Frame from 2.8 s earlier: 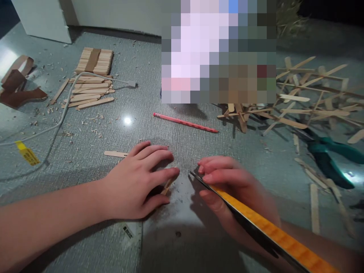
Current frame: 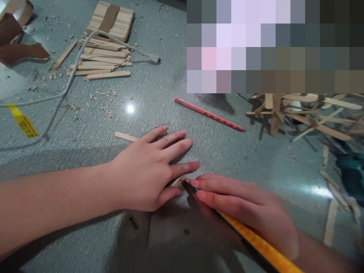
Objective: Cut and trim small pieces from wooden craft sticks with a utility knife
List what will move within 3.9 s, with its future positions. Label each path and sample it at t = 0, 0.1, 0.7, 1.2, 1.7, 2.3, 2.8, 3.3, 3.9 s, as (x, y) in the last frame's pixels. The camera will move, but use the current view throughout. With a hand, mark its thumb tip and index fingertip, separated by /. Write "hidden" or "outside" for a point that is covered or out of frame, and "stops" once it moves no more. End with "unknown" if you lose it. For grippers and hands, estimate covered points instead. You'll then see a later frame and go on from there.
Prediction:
yellow and black utility knife: (247, 235) (248, 236) (270, 227) (303, 209) outside outside hidden (262, 265) hidden
left hand: (182, 191)/(198, 166) (182, 191)/(197, 165) (181, 192)/(198, 165) (177, 191)/(195, 164) (174, 190)/(190, 162) (173, 182)/(191, 158) (175, 181)/(192, 157) (175, 189)/(195, 158) (180, 188)/(199, 162)
right hand: (201, 200)/(193, 206) (202, 204)/(191, 207) (242, 220)/(214, 197) (232, 171)/(245, 151) outside/(363, 233) outside unknown

